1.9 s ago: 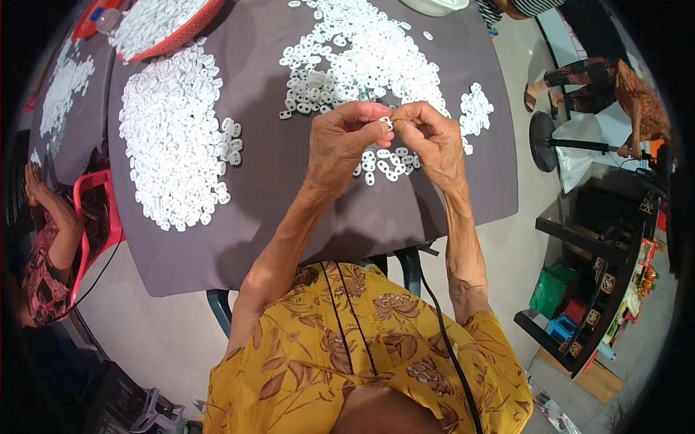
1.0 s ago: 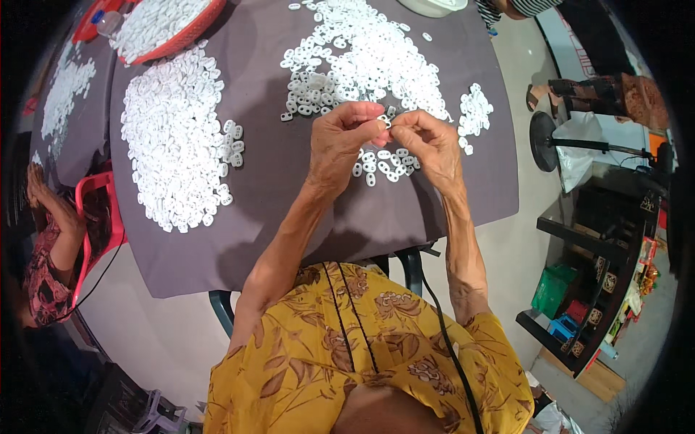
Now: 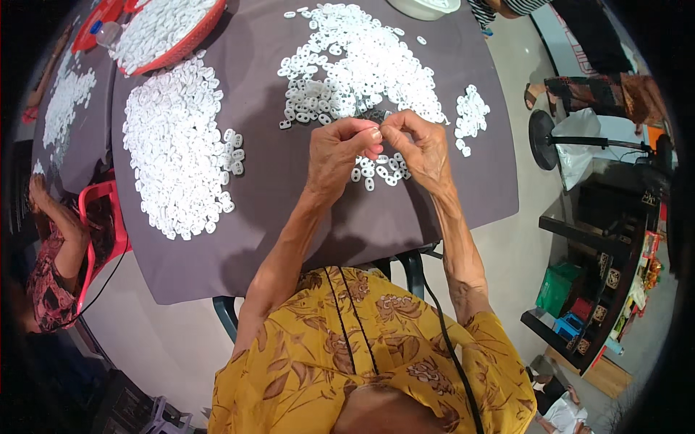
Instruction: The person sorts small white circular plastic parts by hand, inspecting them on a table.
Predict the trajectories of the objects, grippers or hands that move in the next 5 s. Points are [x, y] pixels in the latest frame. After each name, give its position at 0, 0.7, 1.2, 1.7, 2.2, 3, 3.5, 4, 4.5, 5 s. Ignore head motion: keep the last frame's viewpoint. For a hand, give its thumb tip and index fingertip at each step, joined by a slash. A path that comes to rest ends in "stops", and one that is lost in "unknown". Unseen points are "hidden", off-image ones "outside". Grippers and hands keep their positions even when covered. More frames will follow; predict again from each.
small white plastic insert: [378, 130] [348, 116] [353, 113] [369, 122] [374, 123] [377, 122] [380, 126] [381, 128] stops
white oval two-hole plastic shell: hidden [404, 118] [405, 121] [393, 133] [398, 128] [395, 131] [394, 133] [396, 135] [407, 118] [399, 119]
left hand: [378, 132]/[380, 131] [341, 112]/[344, 111] [346, 112]/[349, 111] [372, 127]/[372, 122] [378, 127]/[381, 124] [380, 127]/[382, 121] [381, 128]/[382, 121] [383, 131]/[384, 124] [393, 135]/[396, 130] [390, 135]/[393, 131]
right hand: [386, 131]/[387, 132] [417, 118]/[416, 110] [410, 122]/[408, 118] [398, 135]/[399, 131] [404, 131]/[397, 119] [402, 137]/[399, 123] [399, 140]/[399, 131] [398, 142]/[397, 130] [412, 125]/[408, 113] [406, 126]/[402, 115]

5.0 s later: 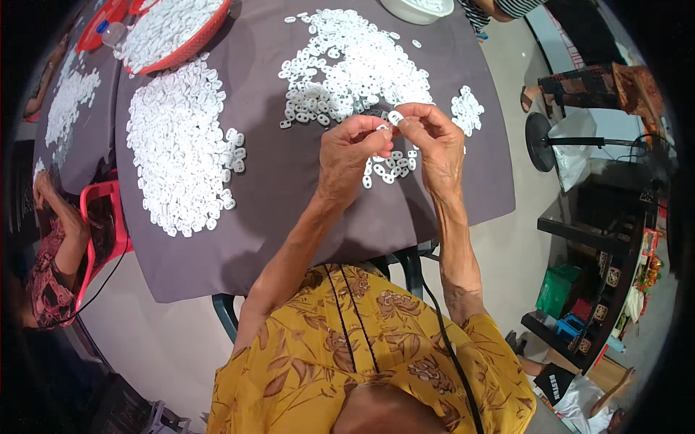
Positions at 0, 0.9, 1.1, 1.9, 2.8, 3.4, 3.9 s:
white oval two-hole plastic shell: [395, 117] [393, 122] [389, 126] [384, 135] stops
right hand: [403, 124]/[399, 113] [400, 129]/[398, 117] [395, 132]/[393, 122] [382, 141]/[383, 123] [377, 147]/[385, 134] stops

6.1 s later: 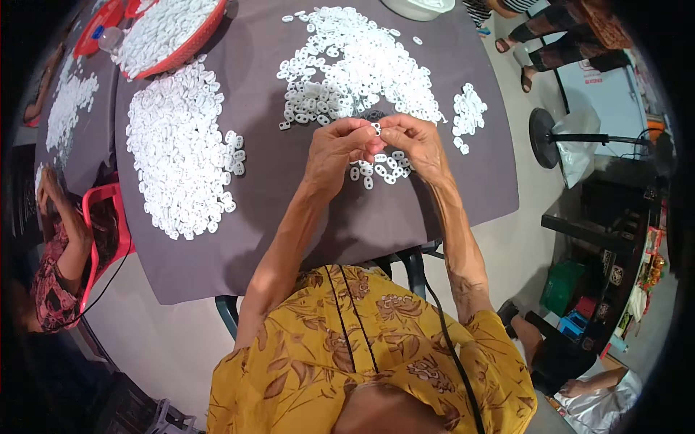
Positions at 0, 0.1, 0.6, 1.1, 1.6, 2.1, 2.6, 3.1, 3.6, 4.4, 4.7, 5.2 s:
small white plastic insert: [376, 128] [364, 122] [351, 117] [361, 123] [379, 123] [379, 125] [379, 125] [383, 129] [374, 125] [357, 125] stops
tiny metal spring: hidden hidden [366, 134] [381, 136] [389, 125] [387, 127] [388, 127] hidden hidden hidden hidden hidden
left hand: [372, 128]/[376, 132] [361, 123]/[364, 127] [350, 120]/[350, 116] [361, 127]/[363, 124] [380, 129]/[383, 126] [379, 129]/[384, 128] [380, 130]/[384, 129] [381, 136]/[385, 133] [367, 124]/[373, 124] [353, 123]/[356, 126] stops
right hand: [385, 130]/[380, 129] [389, 128]/[386, 127] [373, 150]/[376, 148] [390, 141]/[389, 141] [396, 130]/[395, 118] [395, 131]/[391, 119] [396, 133]/[392, 121] [394, 132]/[389, 123] [386, 134]/[384, 132] [414, 105]/[411, 94] [404, 103]/[400, 96] [404, 129]/[404, 117]

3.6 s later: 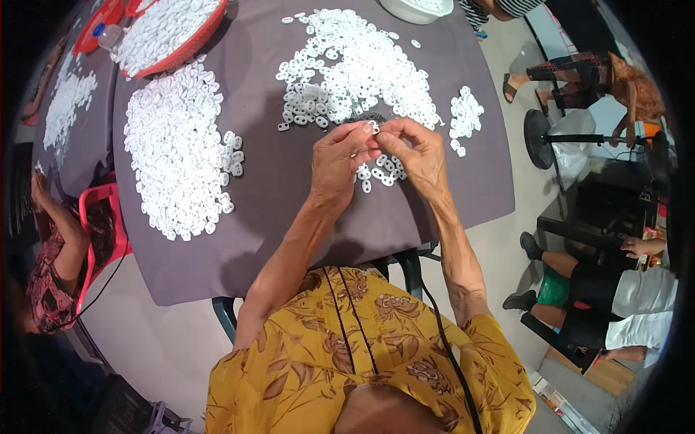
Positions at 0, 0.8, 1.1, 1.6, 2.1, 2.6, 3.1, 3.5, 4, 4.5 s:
small white plastic insert: [374, 127] [357, 127] [352, 125] [355, 128] [380, 131] [379, 131] [382, 132] [379, 133] [380, 130] [381, 127]
white oval two-hole plastic shell: hidden [398, 124] [398, 124] [399, 127] [398, 126] [390, 134] [387, 138] [390, 136] [398, 115] [391, 115]
left hand: [367, 126]/[373, 126] [353, 125]/[355, 128] [349, 123]/[350, 125] [351, 122]/[353, 126] [376, 129]/[381, 131] [376, 128]/[381, 129] [375, 130]/[382, 130] [375, 130]/[381, 130] [382, 129]/[387, 127] [384, 128]/[390, 127]
right hand: [385, 136]/[383, 134] [413, 108]/[409, 98] [402, 106]/[398, 99] [402, 132]/[402, 120] [407, 125]/[402, 122] [394, 143]/[394, 135] [395, 146]/[394, 135] [394, 144]/[392, 132] [407, 121]/[404, 111] [402, 121]/[401, 110]

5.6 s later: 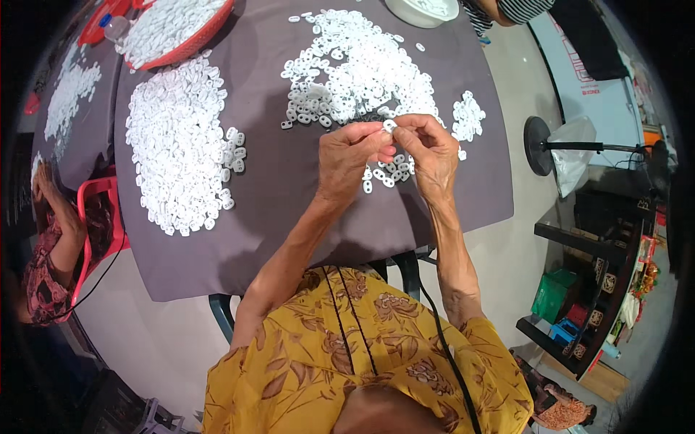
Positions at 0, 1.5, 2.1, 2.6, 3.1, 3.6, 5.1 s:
right hand: [398, 132]/[397, 123] [392, 139]/[389, 133] [401, 128]/[401, 120] [399, 123]/[400, 116] [397, 125]/[396, 118] [394, 129]/[393, 122] [377, 145]/[383, 126]

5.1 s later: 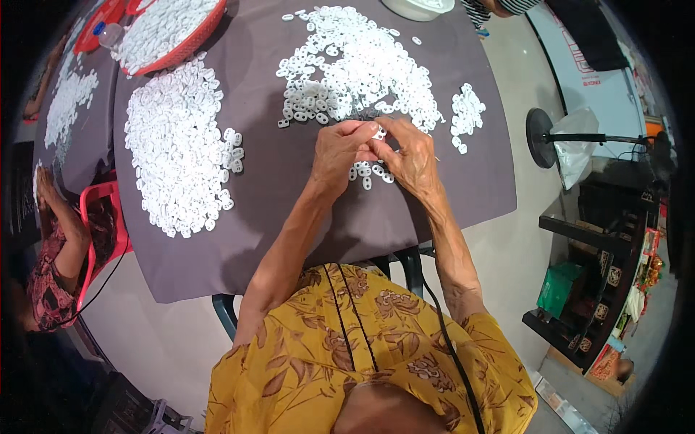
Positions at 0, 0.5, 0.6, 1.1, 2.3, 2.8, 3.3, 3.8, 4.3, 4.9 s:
white oval two-hole plastic shell: [379, 132] [380, 133] [380, 134] [377, 136] [381, 138] [380, 140] [360, 129] [199, 155] hidden hidden
left hand: [373, 124]/[379, 132] [374, 126]/[378, 133] [375, 126]/[378, 133] [374, 127]/[379, 137] [374, 128]/[380, 137] [373, 131]/[379, 139] [351, 123]/[357, 129] [207, 156]/[197, 149] [357, 148]/[352, 139] [363, 135]/[365, 137]
right hand: [375, 140]/[380, 121] [374, 142]/[379, 123] [374, 143]/[380, 125] [372, 145]/[384, 134] [374, 146]/[384, 138] [374, 147]/[382, 138] [380, 145]/[385, 130] stops

